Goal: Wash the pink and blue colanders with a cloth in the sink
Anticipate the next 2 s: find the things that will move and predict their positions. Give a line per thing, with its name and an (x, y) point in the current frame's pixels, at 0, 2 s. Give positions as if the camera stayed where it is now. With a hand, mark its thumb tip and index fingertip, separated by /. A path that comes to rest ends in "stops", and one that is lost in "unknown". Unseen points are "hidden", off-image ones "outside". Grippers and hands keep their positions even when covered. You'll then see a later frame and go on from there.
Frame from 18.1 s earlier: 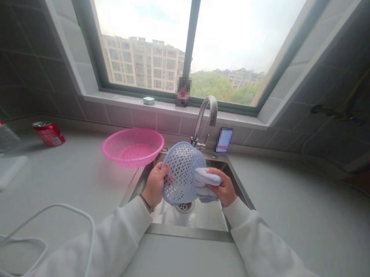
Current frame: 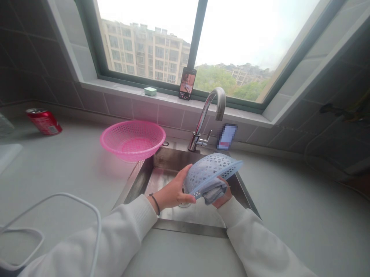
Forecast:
pale blue-gray cloth: (212, 189) (206, 194)
right hand: (214, 171)/(203, 170) (204, 179)/(201, 174)

